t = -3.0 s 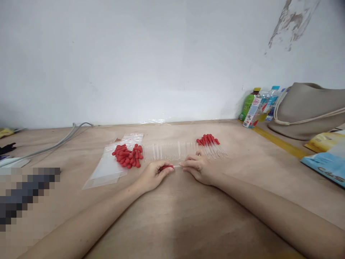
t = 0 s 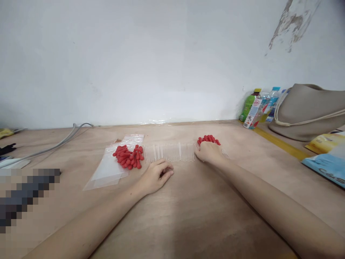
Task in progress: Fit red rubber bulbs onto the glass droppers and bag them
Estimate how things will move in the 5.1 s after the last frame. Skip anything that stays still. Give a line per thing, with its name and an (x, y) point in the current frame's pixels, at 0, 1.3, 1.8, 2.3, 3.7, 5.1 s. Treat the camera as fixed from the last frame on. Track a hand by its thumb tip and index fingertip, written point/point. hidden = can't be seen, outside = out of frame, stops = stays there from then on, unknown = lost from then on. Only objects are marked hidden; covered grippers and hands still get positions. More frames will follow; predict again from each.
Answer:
red rubber bulb: hidden hidden (166, 158) (171, 163) (172, 170) (202, 134)
clear glass dropper: hidden (185, 161) (185, 160) (184, 160) (183, 170) (209, 142)
left hand: (172, 172)/(174, 172) (139, 154)/(141, 159) (165, 160)/(166, 161) (173, 165)/(176, 163) (176, 173)/(178, 173) (173, 171)/(176, 166)
right hand: (199, 147)/(201, 151) (190, 164)/(185, 162) (191, 164)/(187, 164) (189, 163)/(185, 161) (188, 170)/(183, 170) (207, 142)/(211, 149)

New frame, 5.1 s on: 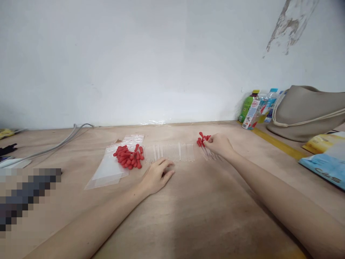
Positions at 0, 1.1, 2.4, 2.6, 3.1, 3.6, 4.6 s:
red rubber bulb: hidden hidden (140, 147) (140, 149) (169, 165) (170, 162) (171, 170)
clear glass dropper: hidden (192, 152) (184, 160) (185, 161) (184, 161) (182, 162) (181, 169)
left hand: (173, 171)/(176, 166) (173, 171)/(175, 171) (141, 150)/(140, 149) (141, 150)/(142, 149) (172, 166)/(170, 165) (173, 166)/(174, 161) (176, 172)/(178, 172)
right hand: (207, 142)/(210, 150) (193, 150)/(195, 151) (188, 163)/(184, 161) (187, 164)/(184, 161) (189, 163)/(184, 161) (187, 166)/(183, 163) (187, 170)/(182, 170)

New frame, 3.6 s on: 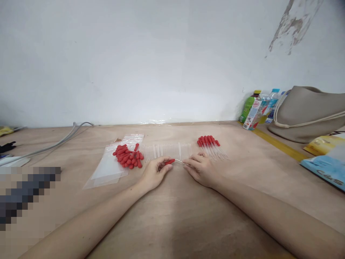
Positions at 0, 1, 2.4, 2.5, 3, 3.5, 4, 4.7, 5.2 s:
red rubber bulb: (169, 162) (171, 170) (195, 143) stops
clear glass dropper: (182, 162) (181, 169) (199, 151) (200, 151) hidden hidden hidden (202, 151) (202, 151)
red rubber bulb: hidden hidden hidden hidden hidden hidden hidden (139, 150) (168, 165)
clear glass dropper: hidden hidden hidden hidden hidden (190, 151) (192, 155) (190, 157) (185, 164)
left hand: (172, 166)/(174, 160) (175, 172)/(178, 171) (173, 173)/(176, 168) (174, 172)/(176, 169) (174, 173)/(175, 172) (173, 172)/(175, 174) (147, 149)/(145, 150) (139, 150)/(138, 150) (174, 170)/(174, 166)
right hand: (187, 166)/(183, 163) (186, 170)/(182, 170) (198, 147)/(201, 153) (199, 147)/(201, 151) (193, 146)/(196, 151) (191, 148)/(192, 151) (192, 160)/(192, 157) (190, 161)/(189, 159) (187, 167)/(184, 165)

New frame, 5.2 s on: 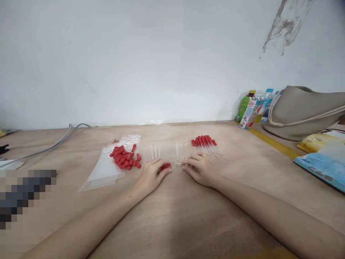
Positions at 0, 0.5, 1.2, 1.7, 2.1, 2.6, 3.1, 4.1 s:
red rubber bulb: (166, 165) (169, 168) (169, 173) (169, 175) (168, 171) (167, 170) (167, 173) (176, 155)
clear glass dropper: (182, 164) (180, 168) (180, 171) (181, 173) (179, 170) (180, 169) (180, 172) (187, 160)
left hand: (172, 171)/(172, 166) (172, 171)/(176, 168) (174, 174)/(175, 175) (175, 177)/(174, 177) (173, 173)/(173, 171) (172, 172)/(174, 171) (173, 176)/(173, 175) (170, 170)/(170, 158)
right hand: (185, 167)/(182, 166) (183, 170)/(178, 168) (184, 172)/(179, 171) (183, 173)/(186, 177) (181, 171)/(183, 175) (186, 169)/(183, 171) (182, 171)/(185, 176) (191, 161)/(193, 168)

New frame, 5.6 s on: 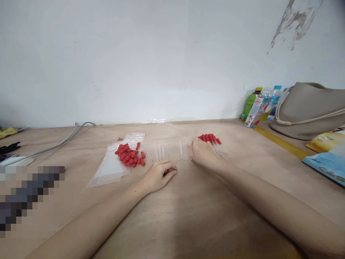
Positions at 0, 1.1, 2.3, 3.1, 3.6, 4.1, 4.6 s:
red rubber bulb: hidden (160, 153) (172, 165) (173, 173) (174, 172) (196, 134) (194, 140)
clear glass dropper: (191, 151) (188, 155) (184, 165) (184, 172) (184, 171) (201, 143) hidden
left hand: (175, 172)/(178, 174) (157, 156)/(155, 158) (174, 167)/(177, 168) (178, 175)/(180, 174) (178, 174)/(181, 173) (175, 173)/(180, 170) (175, 172)/(181, 169)
right hand: (193, 147)/(194, 147) (194, 160)/(191, 160) (188, 167)/(183, 167) (188, 171)/(186, 174) (184, 171)/(184, 178) (200, 144)/(203, 151) (196, 143)/(199, 147)

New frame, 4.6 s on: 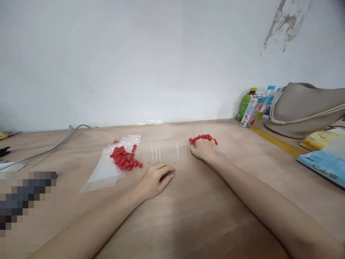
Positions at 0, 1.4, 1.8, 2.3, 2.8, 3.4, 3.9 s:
red rubber bulb: (140, 164) (139, 164) (163, 164) (169, 168) (170, 169) (170, 175) (170, 176)
clear glass dropper: hidden (188, 157) (188, 158) (186, 163) (182, 169) (181, 173) (180, 174)
left hand: (172, 175)/(178, 171) (139, 165)/(141, 168) (160, 164)/(163, 161) (173, 171)/(168, 169) (174, 171)/(177, 171) (175, 176)/(176, 177) (176, 176)/(178, 177)
right hand: (193, 145)/(197, 148) (191, 161)/(188, 155) (191, 161)/(188, 160) (189, 166)/(188, 165) (186, 171)/(183, 172) (184, 173)/(183, 174) (181, 173)/(184, 178)

